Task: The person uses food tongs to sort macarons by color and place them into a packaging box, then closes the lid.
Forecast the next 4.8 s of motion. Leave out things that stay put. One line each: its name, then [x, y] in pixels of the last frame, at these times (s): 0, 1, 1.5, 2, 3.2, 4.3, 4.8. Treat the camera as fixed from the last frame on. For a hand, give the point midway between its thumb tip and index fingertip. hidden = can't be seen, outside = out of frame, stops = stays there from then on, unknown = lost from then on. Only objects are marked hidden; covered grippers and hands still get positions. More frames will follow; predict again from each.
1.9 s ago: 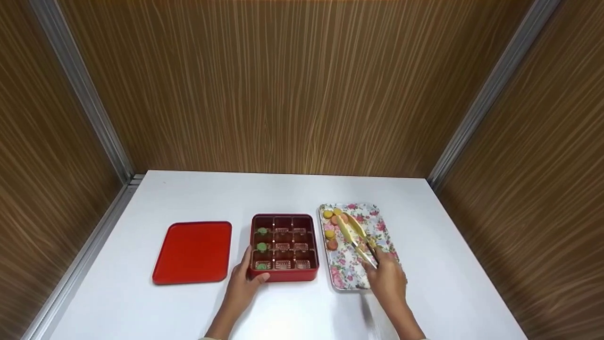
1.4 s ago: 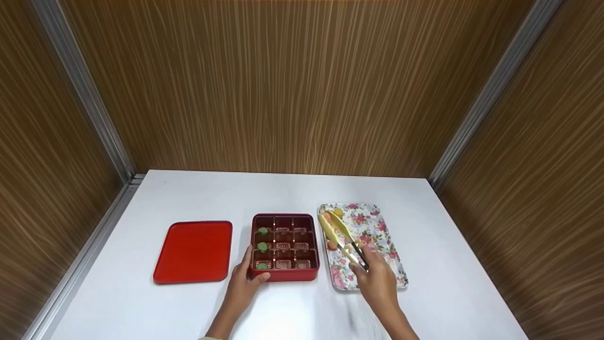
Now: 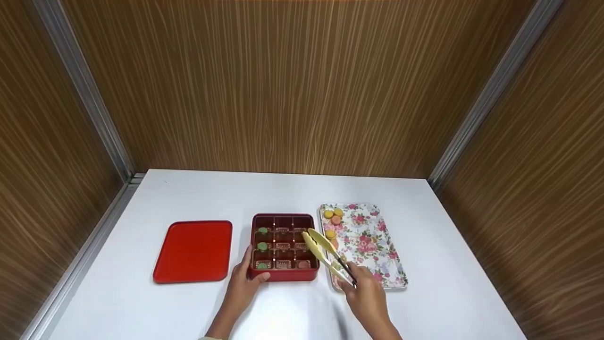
yellow-tipped food tongs: [327, 255] [349, 254] [349, 258] [349, 259] [349, 259] [328, 250] [320, 252]
pink macaron: [334, 244] [334, 244] [334, 244] [334, 244] [334, 243] [312, 232] [304, 237]
right hand: [347, 270] [367, 268] [367, 270] [367, 271] [368, 271] [348, 264] [342, 264]

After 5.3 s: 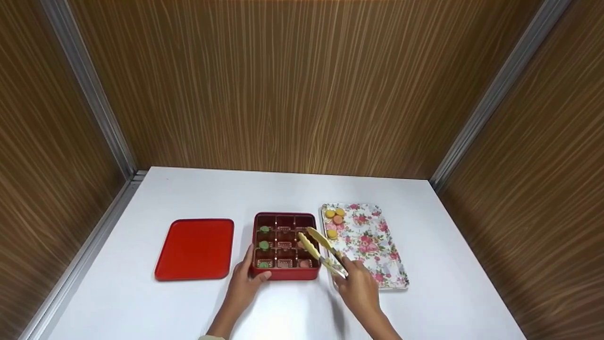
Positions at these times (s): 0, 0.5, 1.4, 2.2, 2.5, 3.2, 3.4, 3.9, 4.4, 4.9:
yellow-tipped food tongs: [323, 251] [333, 246] [349, 234] [350, 234] [349, 234] [349, 234] [349, 234] [347, 234] [333, 231] [317, 236]
pink macaron: [338, 219] [338, 219] [338, 219] [338, 219] [338, 219] [339, 220] [338, 220] [335, 217] [318, 212] [303, 217]
right hand: [343, 264] [350, 258] [366, 243] [365, 243] [364, 243] [363, 244] [363, 246] [363, 248] [349, 246] [336, 248]

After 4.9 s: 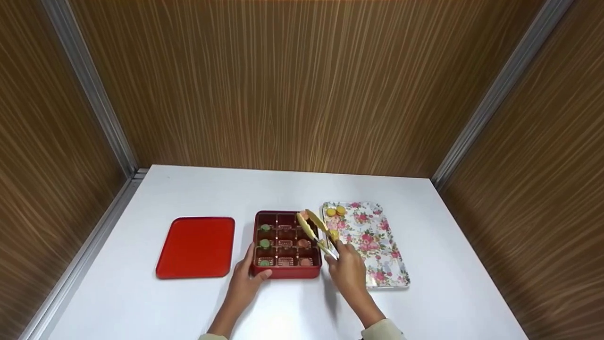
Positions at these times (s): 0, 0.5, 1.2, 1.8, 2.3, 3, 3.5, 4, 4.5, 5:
yellow-tipped food tongs: [318, 234] [318, 235] [332, 235] [346, 243] [347, 248] [348, 249] [348, 249] [348, 249] [344, 243] [327, 252]
pink macaron: [304, 215] [303, 221] [302, 228] stops
yellow macaron: [334, 234] [334, 234] [334, 234] [334, 234] [334, 234] [334, 234] [335, 233] [335, 232] [330, 225] [310, 233]
right hand: [337, 247] [336, 247] [348, 247] [362, 255] [365, 260] [364, 260] [363, 262] [364, 260] [361, 256] [348, 266]

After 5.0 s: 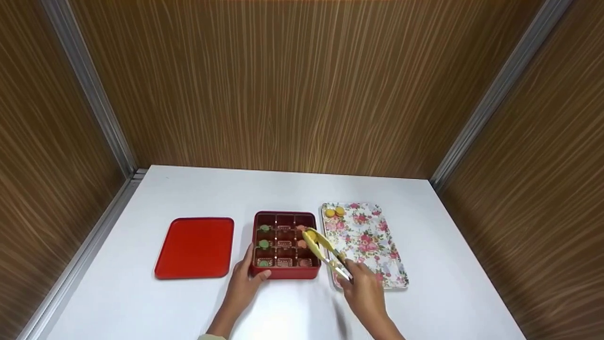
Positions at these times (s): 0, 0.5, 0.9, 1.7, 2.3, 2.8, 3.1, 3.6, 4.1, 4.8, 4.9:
yellow-tipped food tongs: [327, 252] [314, 264] [309, 270] [312, 264] [344, 238] [356, 231] [355, 225] [351, 222] stops
yellow macaron: [310, 233] [296, 247] [290, 253] [286, 262] stops
right hand: [347, 266] [334, 278] [331, 283] [333, 278] [362, 252] [371, 242] [370, 239] [367, 238] stops

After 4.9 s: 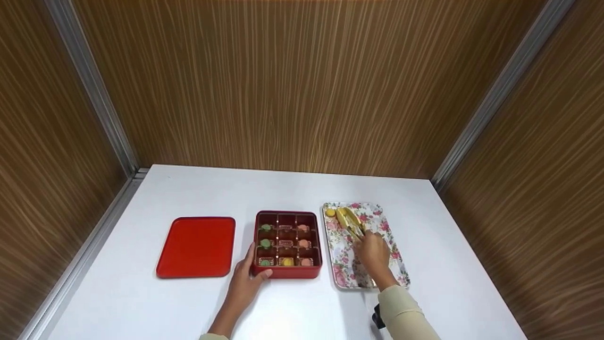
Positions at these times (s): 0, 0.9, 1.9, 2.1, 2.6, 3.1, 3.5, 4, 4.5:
yellow-tipped food tongs: [351, 223] [356, 220] [324, 231] [320, 236] [311, 247] [308, 254] [307, 254] [312, 250] [329, 240]
yellow macaron: [343, 211] [345, 207] [307, 210] [302, 216] [293, 227] [291, 236] [290, 237] [288, 245] [288, 245]
right hand: [365, 239] [370, 236] [345, 243] [342, 248] [335, 261] [329, 266] [329, 265] [333, 263] [349, 253]

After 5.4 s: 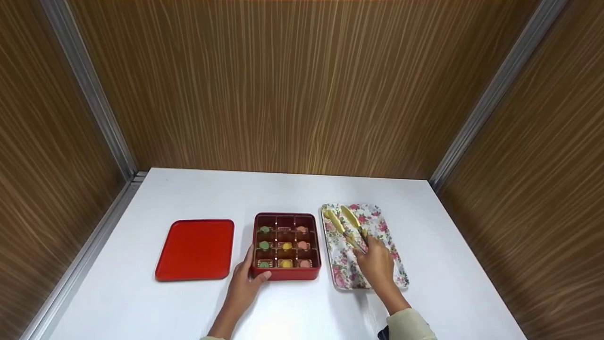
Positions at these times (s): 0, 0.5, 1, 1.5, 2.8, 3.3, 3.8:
yellow-tipped food tongs: [348, 230] [343, 225] [341, 226] [341, 226] [341, 225] [336, 219] [321, 221]
yellow macaron: [327, 214] [327, 214] [327, 214] [331, 214] [332, 211] [322, 202] [303, 202]
right hand: [364, 241] [358, 239] [355, 239] [356, 239] [355, 238] [351, 231] [338, 234]

